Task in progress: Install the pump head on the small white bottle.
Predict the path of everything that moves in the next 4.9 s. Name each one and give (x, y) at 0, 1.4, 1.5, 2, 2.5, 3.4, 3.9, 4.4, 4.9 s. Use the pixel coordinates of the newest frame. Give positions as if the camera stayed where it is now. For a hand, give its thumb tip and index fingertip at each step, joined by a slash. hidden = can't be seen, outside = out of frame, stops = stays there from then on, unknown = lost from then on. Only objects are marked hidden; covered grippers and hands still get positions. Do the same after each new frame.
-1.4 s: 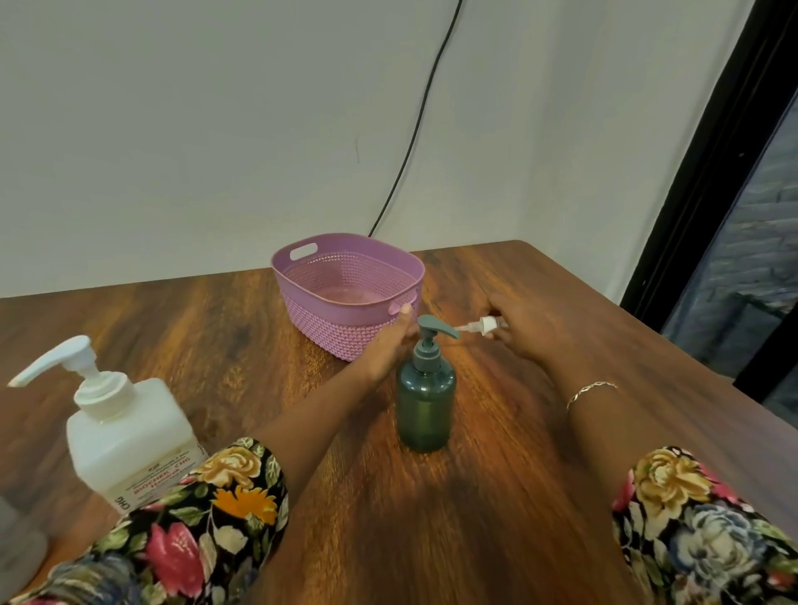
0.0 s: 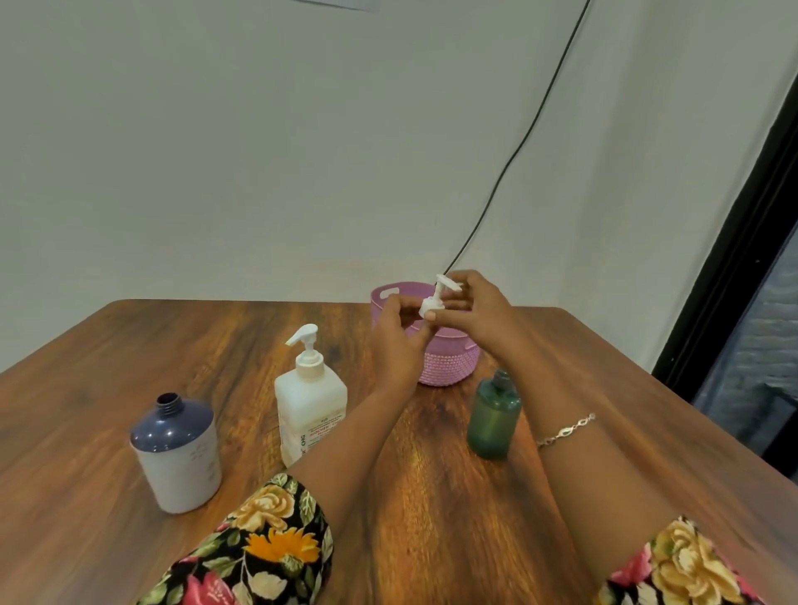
white pump head with tube: (433, 306) (405, 348) (404, 349) (406, 353) (423, 353) (491, 324) (496, 271) (456, 332) (444, 379)
small white bottle with purple top: (178, 458) (178, 458) (188, 444) (193, 447) (259, 457) (440, 448) (438, 449) stops
left hand: (437, 314)/(426, 302) (227, 425)/(137, 395) (225, 434)/(132, 401) (220, 436)/(152, 418) (296, 460)/(225, 420) (478, 459)/(424, 402) (475, 460)/(422, 405) (468, 461)/(416, 409) (468, 449)/(415, 392)
right hand: (423, 316)/(440, 277) (393, 353)/(410, 330) (392, 355)/(409, 331) (395, 359)/(411, 334) (411, 358)/(428, 333) (477, 330)/(493, 311) (480, 283)/(498, 262) (442, 345)/(456, 321) (430, 392)/(441, 365)

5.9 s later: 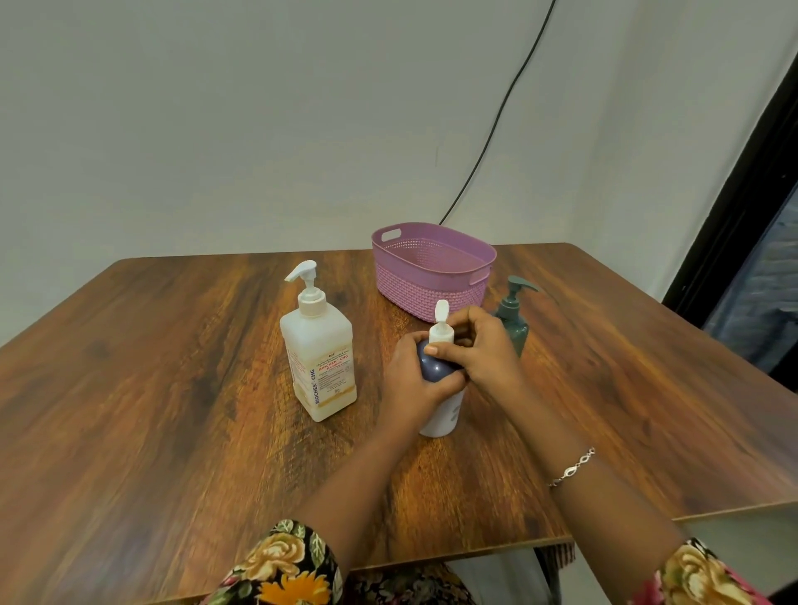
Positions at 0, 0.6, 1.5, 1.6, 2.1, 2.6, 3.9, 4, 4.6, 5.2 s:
right hand: (423, 348)/(439, 327) (436, 341)/(428, 315) (423, 350)/(434, 326) (422, 345)/(435, 326) (425, 347)/(430, 318) (422, 347)/(432, 318) (421, 339)/(438, 319) (422, 340)/(437, 318) (428, 339)/(429, 323) (430, 343)/(427, 325)

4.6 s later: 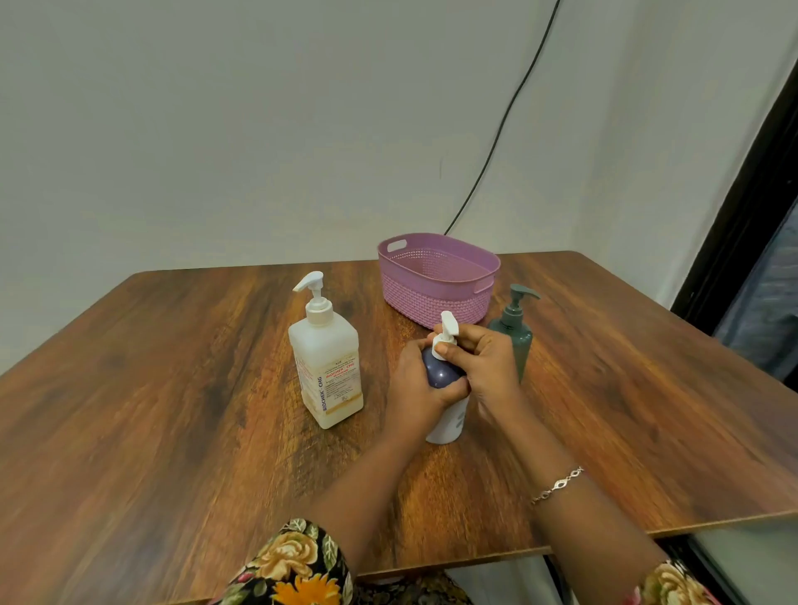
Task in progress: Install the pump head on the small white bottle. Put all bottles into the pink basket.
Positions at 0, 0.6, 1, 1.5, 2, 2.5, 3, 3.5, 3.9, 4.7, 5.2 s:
large square white pump bottle: (327, 365) (327, 365) (327, 365) (327, 365) (327, 365) (327, 365) (324, 357) (316, 318) (349, 252) (419, 186) (421, 214)
left hand: (474, 378)/(440, 343) (470, 378)/(438, 344) (470, 377)/(436, 344) (468, 378)/(436, 347) (469, 377)/(431, 344) (359, 350)/(341, 333) (285, 337)/(290, 334) (267, 294)/(302, 290) (289, 211)/(334, 219) (375, 137)/(403, 144) (388, 163)/(411, 180)
right hand: (432, 347)/(432, 331) (434, 350)/(431, 332) (437, 353)/(431, 331) (434, 348)/(431, 331) (429, 347)/(430, 329) (424, 318)/(452, 270) (297, 372)/(350, 319) (285, 316)/(341, 277) (326, 243)/(375, 204) (407, 178)/(441, 156) (411, 214)/(438, 195)

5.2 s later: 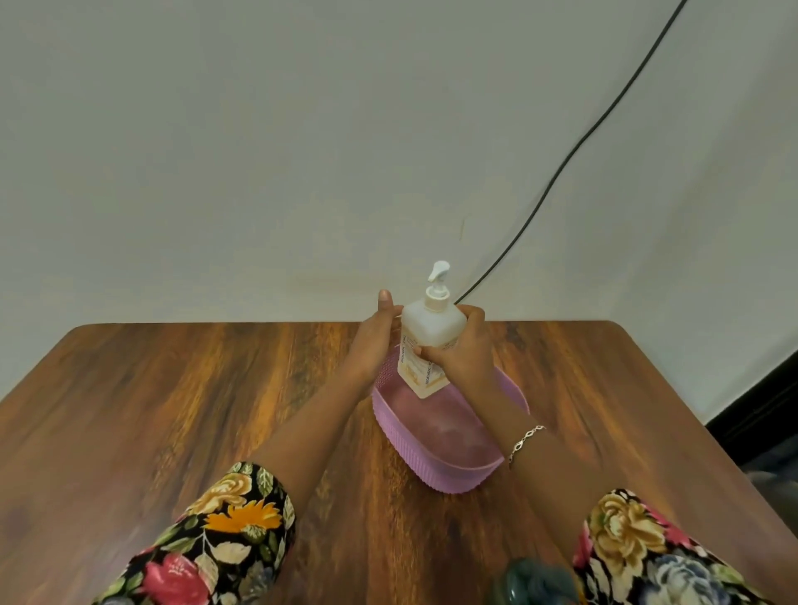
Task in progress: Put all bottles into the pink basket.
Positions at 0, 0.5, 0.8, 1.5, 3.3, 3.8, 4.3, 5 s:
white pump head with tube: outside outside outside outside outside (473, 384) (454, 356) (444, 371)
small white bottle with purple top: outside outside outside outside outside (458, 425) (445, 389) (436, 401)
large square white pump bottle: (429, 344) (414, 365) (411, 366) (416, 371) (407, 357) stops
left hand: (386, 289)/(419, 305) (388, 311)/(413, 333) (393, 311)/(414, 347) (392, 334)/(409, 362) (395, 537)/(433, 544) (414, 364)/(454, 385) (413, 342)/(435, 357) (406, 350)/(423, 359)
right hand: (415, 347)/(455, 310) (398, 369)/(433, 341) (397, 371)/(431, 343) (411, 375)/(452, 335) outside/(429, 587) (451, 442)/(466, 366) (429, 402)/(452, 359) (422, 414)/(449, 373)

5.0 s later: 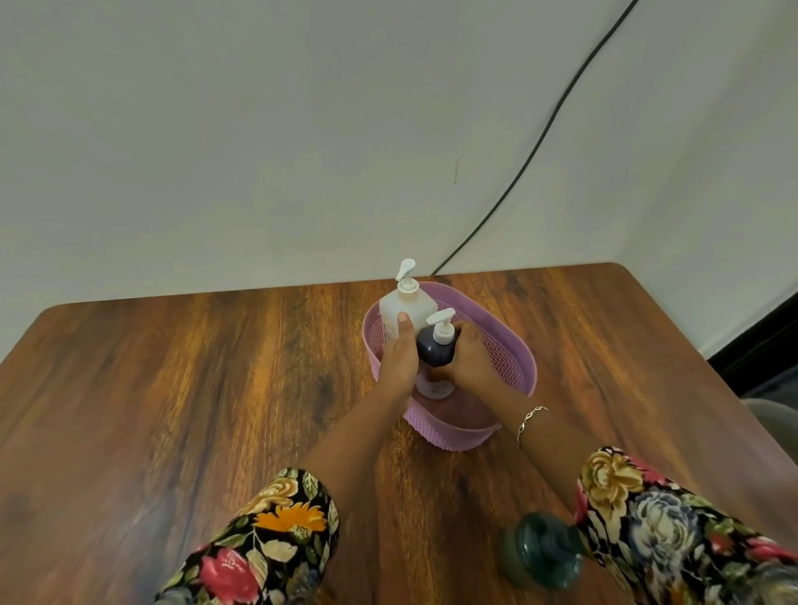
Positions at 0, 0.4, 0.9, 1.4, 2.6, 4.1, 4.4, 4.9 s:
green pump bottle: (541, 550) (541, 550) (541, 550) (546, 557) (531, 369) (472, 385) (474, 386) (475, 392)
left hand: (402, 312)/(421, 319) (410, 315)/(428, 324) (500, 455)/(526, 453) (502, 510)/(541, 538) (473, 294)/(525, 332) (438, 330)/(465, 358) (446, 349)/(458, 356) (373, 459)/(377, 472)
right hand: (423, 376)/(449, 331) (438, 371)/(455, 321) (577, 439)/(556, 412) (590, 585)/(524, 501) (526, 394)/(521, 326) (456, 390)/(475, 358) (472, 391)/(482, 357) (516, 475)/(511, 447)

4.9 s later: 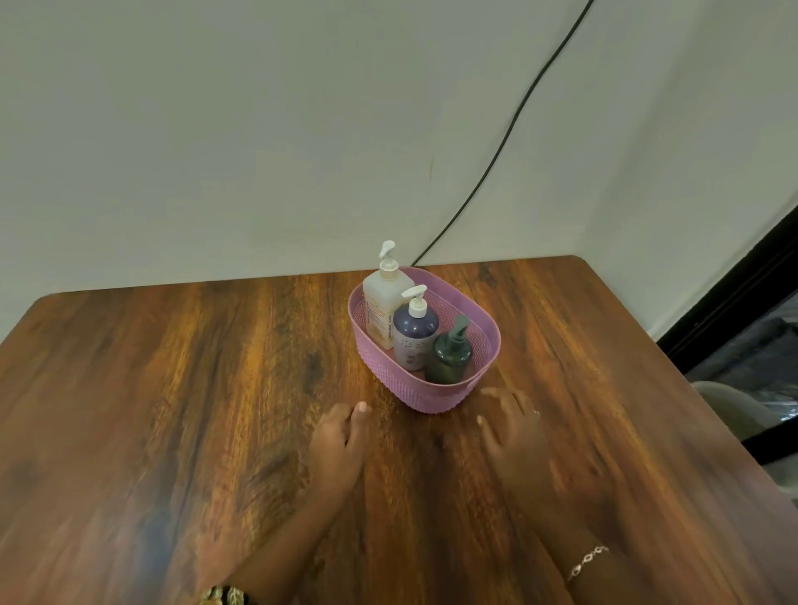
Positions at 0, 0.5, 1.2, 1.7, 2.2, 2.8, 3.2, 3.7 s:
white pump head with tube: (418, 306) (418, 306) (418, 306) (411, 304) (337, 248) (312, 257) (312, 260) (313, 263)
small white bottle with purple top: (414, 339) (414, 339) (414, 339) (410, 330) (341, 279) (315, 284) (315, 287) (317, 290)
large square white pump bottle: (384, 303) (384, 303) (384, 303) (377, 300) (298, 268) (274, 277) (273, 278) (275, 284)
green pump bottle: (449, 358) (449, 358) (449, 358) (445, 348) (380, 274) (348, 276) stops
pink plastic basket: (424, 341) (424, 341) (424, 341) (422, 332) (350, 282) (322, 285) stops
left hand: (360, 404)/(363, 424) (332, 355)/(323, 361) (370, 307)/(350, 298) (356, 325)/(354, 296) (294, 291)/(285, 264) (275, 297)/(257, 275) (275, 299)/(252, 279) (277, 304)/(254, 285)
right hand: (482, 419)/(477, 397) (474, 449)/(472, 426) (458, 369)/(480, 362) (460, 376)/(468, 353) (416, 286)/(408, 279) (385, 285)/(374, 278) (381, 277)/(374, 279) (386, 282)/(377, 282)

